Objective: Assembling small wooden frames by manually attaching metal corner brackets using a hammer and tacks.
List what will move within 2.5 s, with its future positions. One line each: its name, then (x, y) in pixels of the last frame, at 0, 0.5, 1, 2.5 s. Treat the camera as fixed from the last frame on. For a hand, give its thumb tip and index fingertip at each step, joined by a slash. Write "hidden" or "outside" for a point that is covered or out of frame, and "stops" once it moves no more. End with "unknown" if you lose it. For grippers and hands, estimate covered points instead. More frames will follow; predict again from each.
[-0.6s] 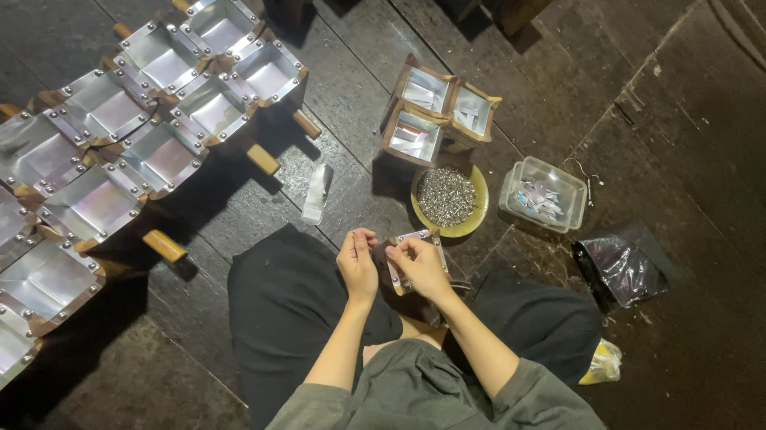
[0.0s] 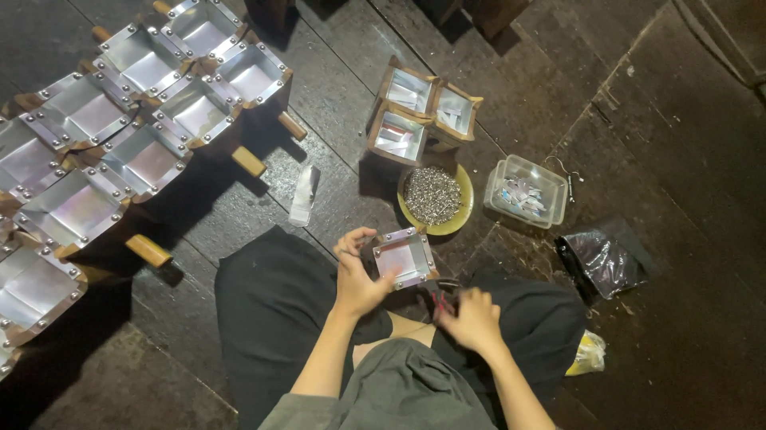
wooden frame box with metal lining and tacked brackets: (403, 259) (401, 262) (401, 257) outside
claw hammer with red and black handle: (440, 300) (498, 267) (428, 279) (445, 298)
left hand: (392, 269)/(360, 245) (402, 286)/(363, 251) (405, 289)/(364, 238) outside
right hand: (438, 313)/(453, 307) (485, 302)/(499, 275) (432, 304)/(433, 273) (442, 325)/(443, 306)

